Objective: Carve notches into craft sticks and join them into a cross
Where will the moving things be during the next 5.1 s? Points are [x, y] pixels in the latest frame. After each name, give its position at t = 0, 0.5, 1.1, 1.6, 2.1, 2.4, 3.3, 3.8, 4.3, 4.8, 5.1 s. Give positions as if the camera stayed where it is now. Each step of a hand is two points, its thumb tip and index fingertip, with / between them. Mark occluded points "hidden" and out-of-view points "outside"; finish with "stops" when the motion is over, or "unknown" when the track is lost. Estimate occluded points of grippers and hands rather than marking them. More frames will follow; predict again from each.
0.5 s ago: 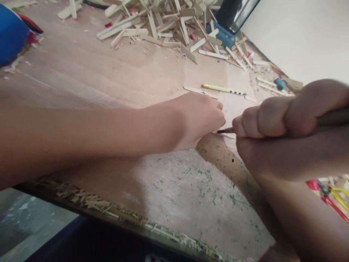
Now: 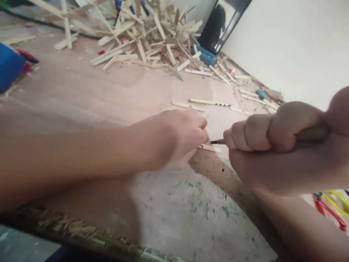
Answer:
wooden-handled carving knife: [264, 138] [278, 134] [267, 135] [265, 135] [247, 163] [245, 156] [234, 154] [233, 154] [232, 153] stops
left hand: [196, 142]/[190, 149] [195, 137]/[193, 151] [197, 138]/[193, 148] [196, 138]/[193, 147] [197, 140]/[191, 148] [197, 137]/[190, 147] [191, 137]/[186, 151] [190, 144]/[182, 159] [186, 147]/[178, 161] [188, 145]/[173, 157] [191, 142]/[176, 154]

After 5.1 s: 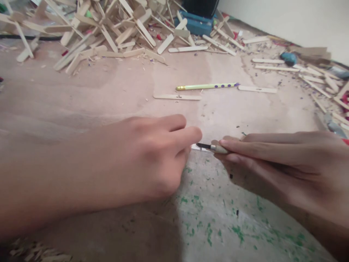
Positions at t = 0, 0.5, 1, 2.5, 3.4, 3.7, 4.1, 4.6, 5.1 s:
wooden-handled carving knife: [237, 153] [233, 153] [240, 154] [243, 157] [238, 158] hidden [245, 161] [238, 161] [251, 158]
notched wooden craft stick: [200, 148] [199, 148] [199, 147] [196, 147] [200, 142] [198, 141] stops
right hand: [234, 156]/[218, 152] [236, 165]/[217, 152] [235, 162]/[217, 152] [234, 157]/[216, 157] [227, 161]/[214, 148] [230, 160]/[214, 157] [228, 157]/[215, 167] [221, 154]/[206, 159] [225, 154]/[211, 161]

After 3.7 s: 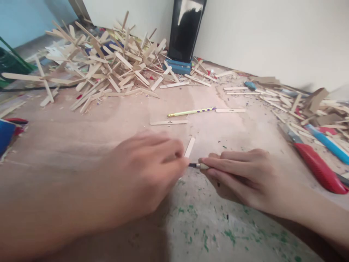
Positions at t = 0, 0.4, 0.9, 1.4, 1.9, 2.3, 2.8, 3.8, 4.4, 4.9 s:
wooden-handled carving knife: [218, 170] [211, 169] [207, 167] [213, 167] [231, 150] [232, 138] stops
notched wooden craft stick: [186, 157] [185, 158] [186, 156] [187, 157] [188, 152] [188, 153] [173, 116] [179, 133] [191, 153] [191, 147]
slotted wooden craft stick: [231, 111] [231, 111] [231, 111] [231, 111] [231, 111] [233, 113] [243, 96] [192, 146] [196, 150] [214, 146]
left hand: [178, 172]/[184, 173] [185, 176]/[193, 148] [184, 177]/[194, 146] [185, 177]/[193, 148] [180, 167]/[181, 146] [175, 150]/[179, 155] [171, 125]/[177, 128] [176, 139]/[172, 149] [184, 161]/[181, 170] [192, 148]/[183, 159]
right hand: [212, 170]/[200, 169] [209, 168]/[202, 177] [205, 166]/[195, 171] [207, 166]/[198, 172] [227, 145]/[230, 162] [238, 114]/[230, 117] [254, 91]/[240, 102] [199, 156]/[205, 182] [195, 161]/[197, 183] [218, 146]/[215, 168]

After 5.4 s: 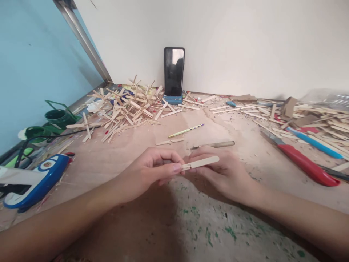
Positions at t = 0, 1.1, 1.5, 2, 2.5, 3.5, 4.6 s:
notched wooden craft stick: [190, 166] [189, 169] [189, 170] [191, 180] [192, 179] [170, 146] [184, 150]
slotted wooden craft stick: [187, 167] [189, 168] [189, 167] [190, 172] [191, 177] [196, 157] [199, 137]
left hand: [187, 167]/[181, 176] [183, 170]/[178, 179] [182, 174]/[177, 183] [183, 181]/[179, 192] [185, 180]/[178, 190] [176, 149]/[171, 154] [186, 156]/[176, 164]
right hand: [189, 166]/[183, 171] [194, 168]/[181, 176] [195, 162]/[183, 167] [195, 166]/[184, 162] [191, 173]/[181, 172] [201, 153]/[187, 154] [202, 140]/[200, 145]

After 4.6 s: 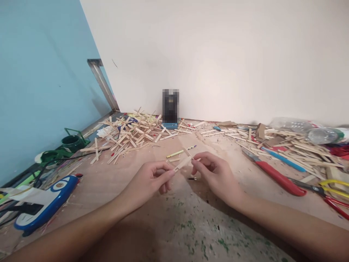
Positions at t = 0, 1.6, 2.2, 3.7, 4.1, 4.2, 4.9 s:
notched wooden craft stick: [179, 167] [184, 167] [182, 170] [181, 179] [177, 180] [177, 180] [173, 167]
slotted wooden craft stick: [191, 156] [190, 156] [189, 159] [183, 175] [183, 177] [188, 178] [172, 167]
left hand: [181, 172]/[173, 180] [188, 172]/[177, 178] [186, 174]/[179, 181] [185, 194]/[177, 184] [174, 179]/[176, 184] [176, 179]/[177, 185] [174, 166]/[169, 168]
right hand: [192, 158]/[192, 162] [187, 163]/[185, 154] [191, 172]/[184, 153] [190, 178]/[176, 173] [189, 181]/[178, 175] [187, 180]/[181, 180] [188, 161]/[182, 156]

